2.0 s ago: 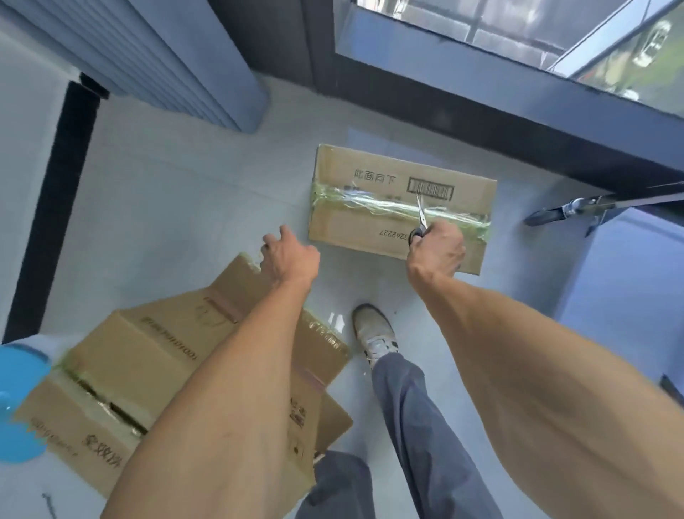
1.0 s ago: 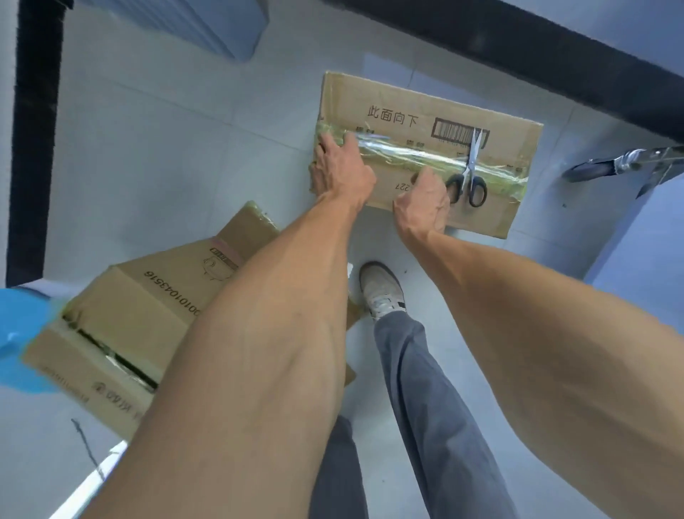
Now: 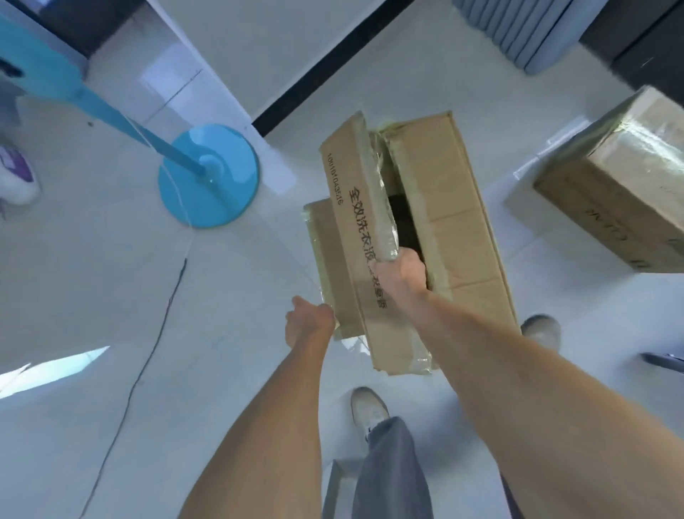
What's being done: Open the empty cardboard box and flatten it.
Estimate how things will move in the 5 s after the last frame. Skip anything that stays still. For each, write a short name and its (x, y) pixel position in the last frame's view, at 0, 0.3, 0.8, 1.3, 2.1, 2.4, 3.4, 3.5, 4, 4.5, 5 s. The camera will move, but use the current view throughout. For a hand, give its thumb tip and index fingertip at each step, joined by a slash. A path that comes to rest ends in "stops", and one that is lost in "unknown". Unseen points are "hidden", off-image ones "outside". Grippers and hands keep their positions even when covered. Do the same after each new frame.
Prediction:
cardboard box with purple stripe: (411, 246) (379, 204) (348, 203) (347, 237) (323, 257) (324, 263) (312, 271) (309, 264) (318, 250) (335, 245) (381, 230)
left hand: (318, 310)/(303, 308) (287, 302)/(289, 317) (347, 309)/(330, 285) (342, 301)/(324, 274) (426, 176)/(384, 181) (425, 172)/(380, 186) (414, 210)/(374, 204) (411, 215)/(374, 207) (439, 249)/(414, 217) (434, 248)/(419, 220) (413, 254)/(400, 232)
right hand: (375, 262)/(382, 261) (350, 216)/(357, 215) (430, 312)/(432, 320) (455, 271)/(452, 257) (494, 203)/(488, 210) (476, 235)/(473, 245) (462, 255)/(437, 276) (459, 255)/(432, 270) (509, 229)/(504, 226) (461, 217)/(468, 209) (439, 243)/(441, 221)

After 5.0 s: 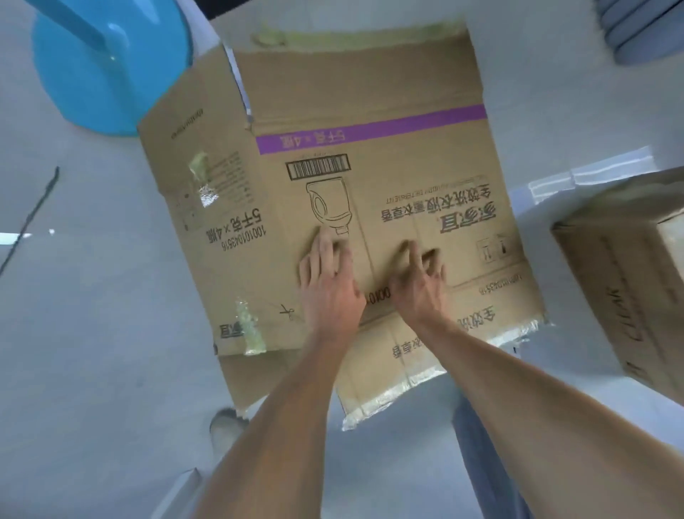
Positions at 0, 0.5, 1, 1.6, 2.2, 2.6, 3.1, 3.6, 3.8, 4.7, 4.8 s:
cardboard box with purple stripe: (342, 214) (325, 210) (323, 213) (334, 245) (353, 227) (363, 184) (367, 179) (378, 170) (379, 177) (364, 160) (364, 160)
left hand: (348, 282)/(343, 243) (269, 283)/(263, 265) (288, 323)/(308, 303) (283, 419)/(262, 433) (287, 360)/(285, 372) (284, 313)/(254, 320) (342, 264)/(321, 227) (316, 247)/(285, 217) (325, 266)/(286, 230) (504, 173)/(508, 114) (576, 143)/(580, 86)
right hand: (395, 275)/(411, 242) (301, 266)/(322, 233) (299, 266)/(323, 239) (313, 309)/(324, 272) (371, 322)/(375, 285) (399, 272)/(411, 234) (372, 258)/(400, 230) (388, 252)/(392, 204) (388, 261)/(405, 208) (591, 199)/(598, 164) outside

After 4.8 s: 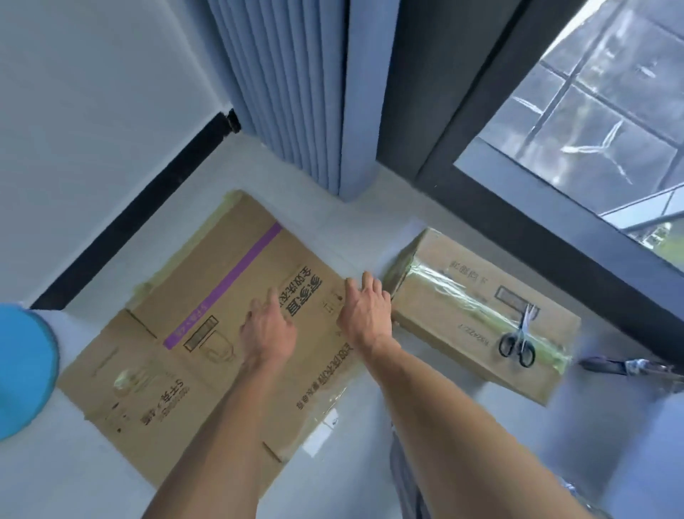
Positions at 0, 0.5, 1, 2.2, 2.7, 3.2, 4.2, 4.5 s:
small taped cardboard box: (481, 314) (481, 314) (434, 314) (469, 359) (456, 399) (433, 463) outside outside
black-handled scissors: (520, 338) (520, 338) (520, 338) (566, 447) (535, 500) outside outside outside
left hand: (287, 316)/(271, 287) (443, 318)/(439, 297) (435, 290)/(414, 262) (472, 364)/(449, 316) (438, 406)/(418, 357) (402, 464)/(377, 407) outside outside
right hand: (355, 305)/(352, 287) (519, 349)/(535, 342) (533, 353)/(541, 346) (566, 459)/(581, 470) (531, 513)/outside outside outside outside

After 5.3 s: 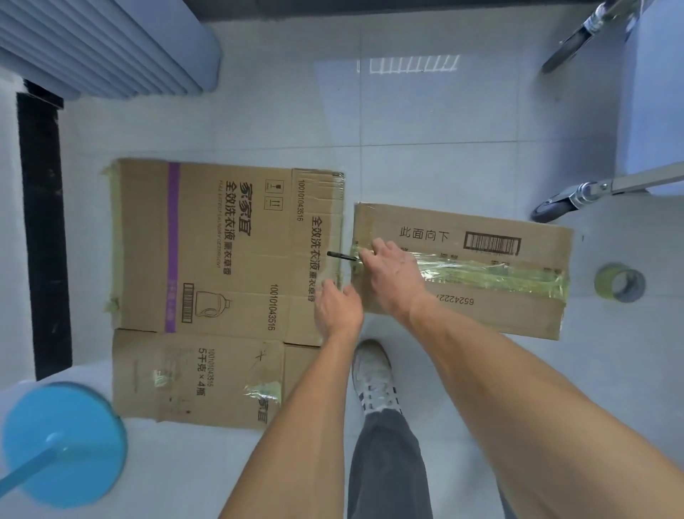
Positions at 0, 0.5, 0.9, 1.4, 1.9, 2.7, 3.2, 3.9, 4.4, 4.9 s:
small taped cardboard box: (460, 270) (463, 272) (454, 270) (462, 269) (457, 271) (480, 276) (478, 275) (470, 270) stops
black-handled scissors: (351, 257) (387, 262) (472, 270) (523, 273) (524, 279) (576, 266) (473, 249) (366, 253) (399, 264) (399, 259)
left hand: (343, 285)/(331, 283) (383, 315)/(350, 285) (405, 312)/(368, 290) (503, 312)/(492, 271) (494, 304)/(482, 264) (505, 312)/(500, 281) (425, 296)/(394, 266) (370, 288)/(358, 291) stops
right hand: (373, 265)/(364, 256) (415, 267)/(404, 261) (506, 272)/(489, 270) (554, 270)/(541, 268) (553, 279)/(545, 273) (603, 282)/(580, 282) (503, 252)/(491, 253) (383, 256)/(383, 256) (426, 265)/(418, 266) (426, 269)/(417, 266)

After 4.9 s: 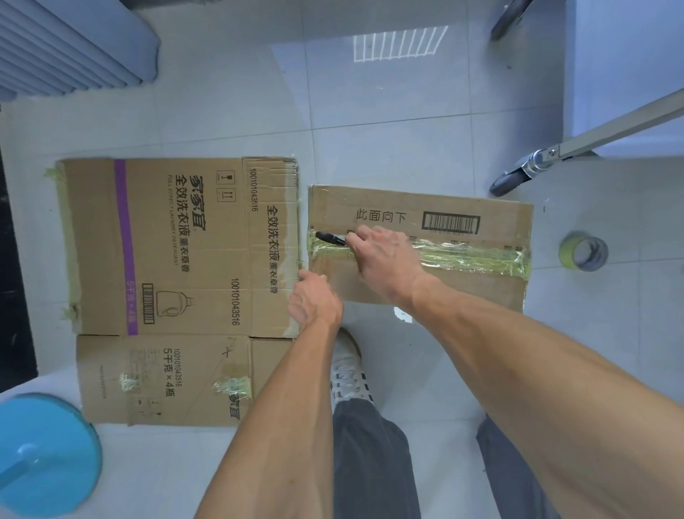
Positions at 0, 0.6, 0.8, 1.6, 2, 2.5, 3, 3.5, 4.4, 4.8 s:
small taped cardboard box: (419, 249) (420, 251) (420, 251) (427, 250) (446, 252) (458, 254) (459, 250) (459, 250) (443, 251) (433, 250)
black-handled scissors: (337, 240) (315, 239) (302, 238) (447, 252) (515, 260) (598, 265) (606, 273) (546, 280) (543, 296) (549, 293)
left hand: (317, 277)/(306, 283) (315, 274)/(310, 273) (308, 277)/(309, 276) (378, 273)/(373, 253) (471, 272)/(472, 256) (495, 272)/(493, 270) (602, 289)/(598, 290) (529, 283)/(533, 273) (447, 283)/(444, 268) (446, 275)/(436, 260)
right hand: (364, 248)/(357, 246) (340, 244)/(333, 240) (322, 242)/(322, 238) (471, 244)/(467, 259) (535, 267)/(527, 262) (588, 276)/(609, 255) (610, 286)/(610, 268) (556, 273)/(554, 279) (540, 309)/(548, 304) (556, 317)/(553, 306)

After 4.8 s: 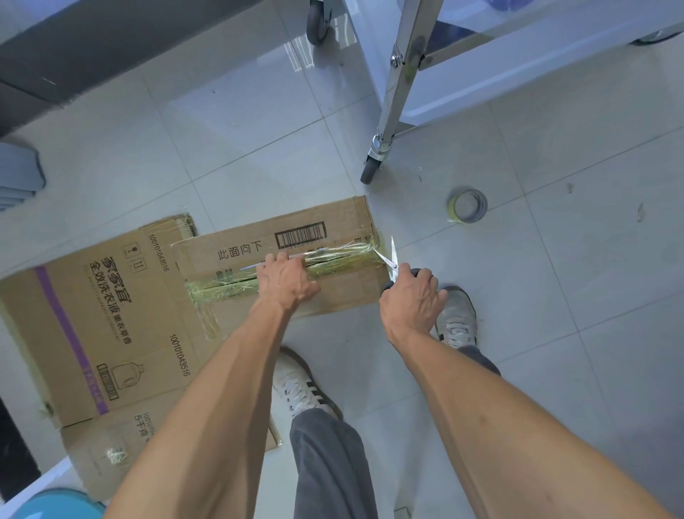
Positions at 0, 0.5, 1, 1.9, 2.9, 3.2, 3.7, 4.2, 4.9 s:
black-handled scissors: (393, 268) (407, 274) (400, 260) (408, 245) (174, 349) (179, 345) (176, 321) stops
left hand: (304, 282)/(299, 270) (343, 266)/(337, 262) (350, 256)/(342, 263) (343, 264)/(346, 278) (108, 329)/(103, 308) (121, 339)/(115, 317) (122, 334)/(118, 320) (126, 330)/(124, 318) (130, 337)/(126, 327)
right hand: (402, 288)/(403, 277) (427, 299)/(418, 284) (409, 278)/(404, 253) (401, 256)/(414, 252) (162, 360)/(188, 348) (167, 356)/(188, 345) (167, 330)/(182, 328) (165, 325)/(189, 315) (171, 332)/(185, 326)

